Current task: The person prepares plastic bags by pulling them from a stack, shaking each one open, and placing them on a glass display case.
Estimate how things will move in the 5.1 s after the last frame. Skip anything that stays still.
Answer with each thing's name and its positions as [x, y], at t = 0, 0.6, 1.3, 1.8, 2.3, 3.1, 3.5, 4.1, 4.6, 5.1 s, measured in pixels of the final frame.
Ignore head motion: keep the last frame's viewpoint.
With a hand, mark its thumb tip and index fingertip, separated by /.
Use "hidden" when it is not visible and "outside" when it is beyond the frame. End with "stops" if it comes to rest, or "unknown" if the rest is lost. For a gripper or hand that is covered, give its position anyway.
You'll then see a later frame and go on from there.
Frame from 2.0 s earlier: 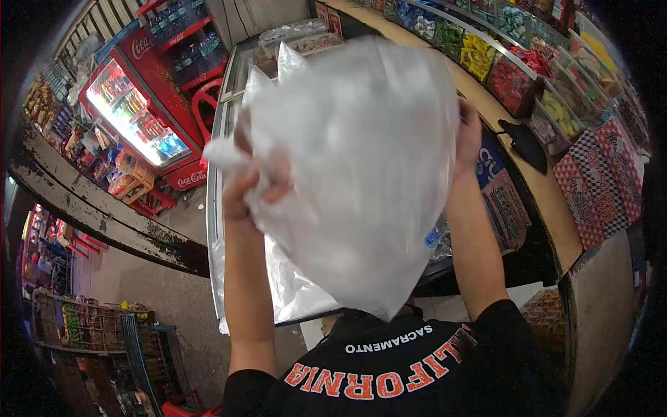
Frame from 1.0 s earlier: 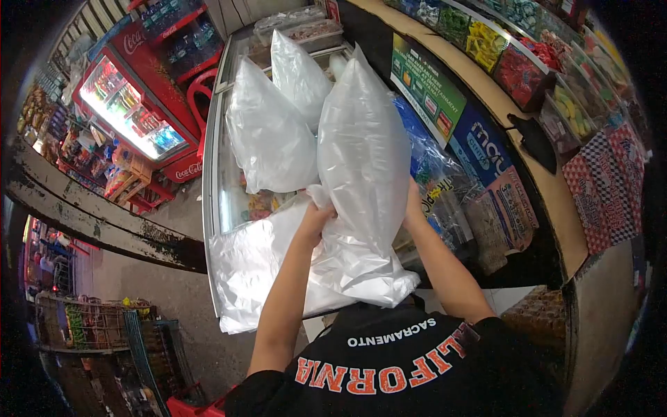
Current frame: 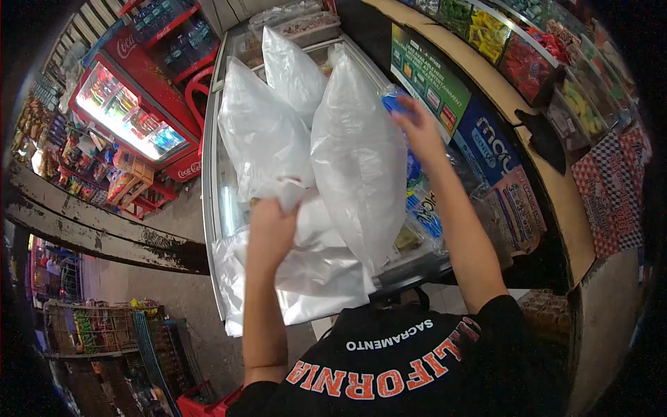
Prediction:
translucent white plastic bag: [359, 156] [354, 125] [357, 136] stops
translucent white plastic bag: hidden hidden [341, 269] [341, 264] [364, 250] [374, 270] [375, 268] [377, 294] [378, 281] [363, 272]
bunch of flat plastic bags: [307, 224] [294, 210] [274, 268] [298, 252] [266, 257] [288, 246] [289, 240] [309, 250] [291, 260] [312, 252]
left hand: [298, 197]/[290, 190] [380, 171]/[321, 131] [277, 244]/[298, 199] [312, 240]/[312, 220] [265, 250]/[276, 250] [323, 264]/[309, 207] [289, 220]/[307, 206] [366, 239]/[348, 193] [310, 239]/[323, 233] [352, 242]/[344, 223]
right hand: [395, 116]/[399, 99] [351, 179]/[394, 122] [349, 260]/[351, 207] [352, 239]/[352, 232] [455, 162]/[437, 167] [435, 169]/[428, 184] [391, 196]/[373, 203] [383, 214]/[381, 206] [400, 200]/[380, 206] [372, 222]/[374, 228]

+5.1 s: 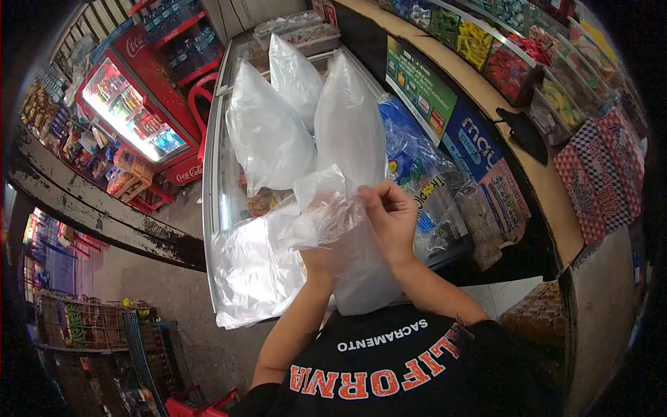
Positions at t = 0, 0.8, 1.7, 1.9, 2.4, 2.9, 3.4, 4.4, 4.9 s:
translucent white plastic bag: [354, 245] [355, 231] [354, 146] [355, 135] [351, 142] [344, 153] [344, 107] [334, 123] [334, 123]
translucent white plastic bag: hidden hidden hidden hidden hidden hidden hidden [285, 249] [238, 242]
bunch of flat plastic bags: [307, 229] [293, 212] [355, 251] [352, 245] [332, 241] [338, 257] [249, 183] [222, 223] [175, 224]
left hand: [344, 221]/[337, 204] [312, 194]/[319, 190] [326, 166]/[327, 159] [325, 184]/[319, 172] [316, 171]/[315, 166] [320, 171]/[320, 169] [330, 103]/[299, 81] [223, 196]/[247, 172] [193, 228]/[198, 212]
right hand: [361, 193]/[364, 200] [385, 166]/[373, 177] [379, 161]/[375, 157] [393, 170]/[387, 167] [388, 152]/[389, 150] [372, 159]/[373, 161] [332, 132]/[357, 63] [292, 221]/[293, 205] [267, 178]/[263, 169]

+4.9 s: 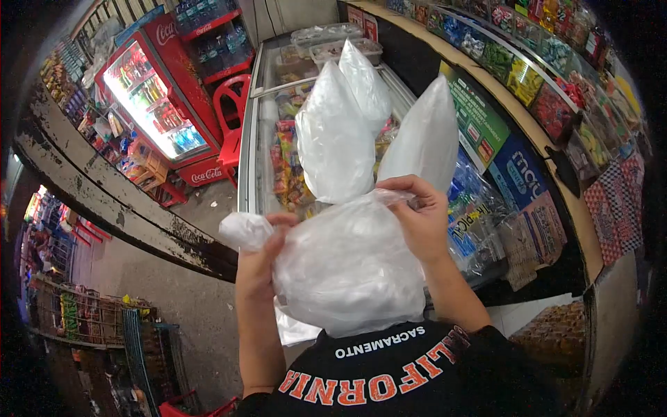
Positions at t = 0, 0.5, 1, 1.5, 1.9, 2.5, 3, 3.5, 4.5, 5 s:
translucent white plastic bag: [349, 261] [332, 222] [342, 254] [352, 192] [343, 94] [342, 85] [335, 47] [307, 120] [319, 135] [317, 131]
bunch of flat plastic bags: [261, 235] [254, 212] [299, 221] [212, 186] [321, 197] [322, 178] [276, 156] [321, 220] [292, 236] [285, 239]
left hand: [292, 242]/[292, 222] [278, 208]/[277, 199] [318, 226]/[318, 209] [225, 194]/[240, 187] [299, 140]/[299, 139] [296, 118]/[304, 119] [247, 99]/[266, 92] [299, 161]/[301, 162] [299, 171]/[298, 160] [284, 210]/[274, 190]
right hand: [387, 193]/[380, 183] [361, 205]/[368, 164] [345, 217]/[331, 215] [446, 100]/[421, 99] [363, 123]/[362, 118] [363, 105]/[361, 102] [378, 49]/[367, 43] [366, 152]/[362, 143] [343, 166]/[342, 160] [346, 171]/[340, 166]

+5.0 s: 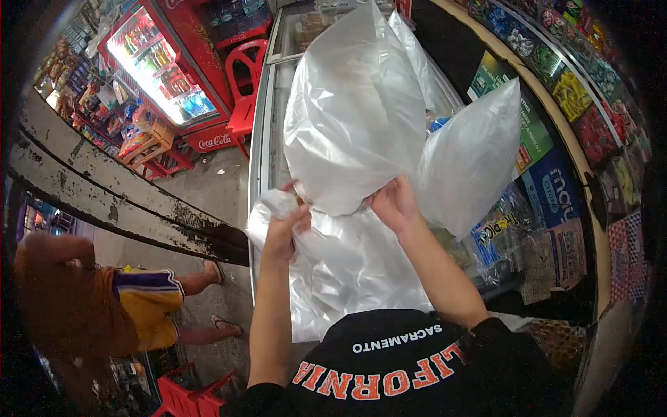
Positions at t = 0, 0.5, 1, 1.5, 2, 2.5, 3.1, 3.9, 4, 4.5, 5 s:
translucent white plastic bag: [354, 115] [334, 138] [314, 126] [299, 130] [316, 138] [334, 138] [332, 135] [331, 140] [331, 144] [332, 134] [326, 125]
bunch of flat plastic bags: [307, 240] [275, 233] [293, 213] [272, 205] [227, 116] [264, 157] [258, 128] [263, 176] [265, 179] [281, 169] [299, 211]
left hand: [308, 207]/[296, 179] [313, 205]/[314, 199] [291, 136]/[298, 134] [255, 94]/[269, 98] [293, 61]/[295, 50] [290, 101]/[301, 103] [285, 73]/[292, 69] [290, 131]/[301, 129] [294, 140]/[303, 145] [309, 122]/[287, 97] [340, 176]/[317, 156]
right hand: [384, 166]/[377, 158] [368, 173]/[372, 164] [358, 141]/[360, 140] [361, 98]/[362, 97] [285, 65]/[279, 64] [341, 78]/[323, 93] [370, 47]/[338, 58] [359, 98]/[340, 98] [354, 120]/[345, 116] [332, 137]/[351, 77] [327, 184]/[368, 112]

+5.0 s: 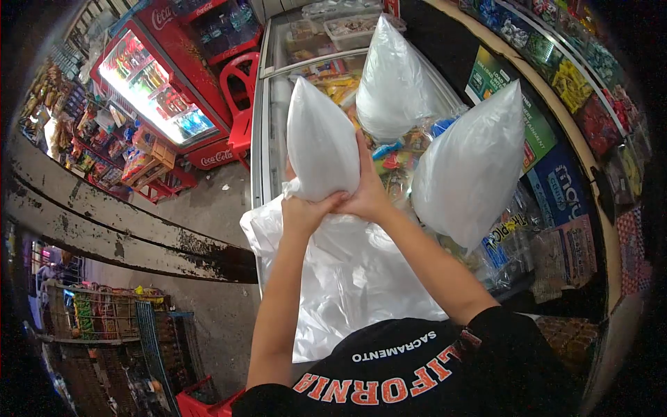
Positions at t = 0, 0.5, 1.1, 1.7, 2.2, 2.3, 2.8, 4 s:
translucent white plastic bag: [322, 144] [325, 148] [334, 163] stops
translucent white plastic bag: hidden hidden [470, 295] [496, 287] [498, 274] [495, 270] [538, 235] [515, 268]
bunch of flat plastic bags: [302, 235] [310, 247] [455, 277] [473, 275] [452, 271] [438, 264] [382, 272] [444, 266]
left hand: [341, 197]/[317, 177] [337, 205]/[311, 184] [480, 285]/[466, 251] [498, 275]/[488, 253] [482, 278]/[468, 255] [462, 274]/[449, 258] [439, 265]/[430, 247] [506, 274]/[505, 258]
right hand: [328, 207]/[363, 129] [340, 215]/[372, 144] [470, 282]/[470, 262] [512, 259]/[506, 257] [526, 227]/[516, 227] [534, 220]/[525, 221] [587, 204]/[582, 206] [540, 264]/[525, 231]

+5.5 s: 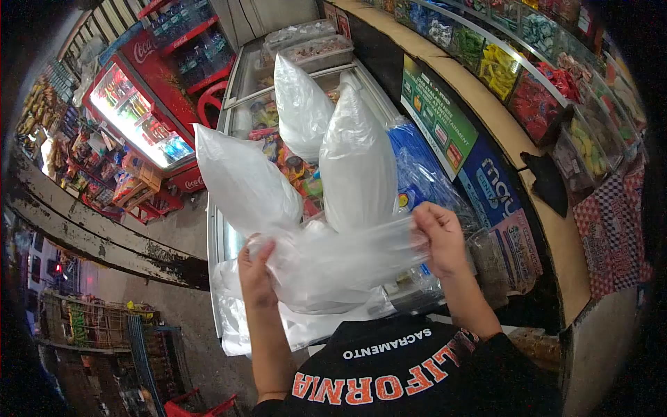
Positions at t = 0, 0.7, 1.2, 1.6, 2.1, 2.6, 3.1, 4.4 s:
translucent white plastic bag: [344, 263] [316, 269] [374, 292] [384, 275] [319, 180] [359, 197] [350, 190] [382, 185]
left hand: [267, 239]/[272, 233] [215, 242]/[188, 229] [318, 298]/[323, 280] [314, 296]/[324, 279] [314, 234]/[327, 209] [336, 216]/[341, 201] [328, 229]/[330, 216] [315, 157]/[307, 154]
right hand: [414, 212]/[411, 225] [419, 252]/[420, 244] [460, 226]/[453, 244] [512, 205]/[483, 210] [419, 133]/[401, 126] [401, 203]/[393, 197] [406, 198]/[391, 199] [399, 150]/[399, 141]

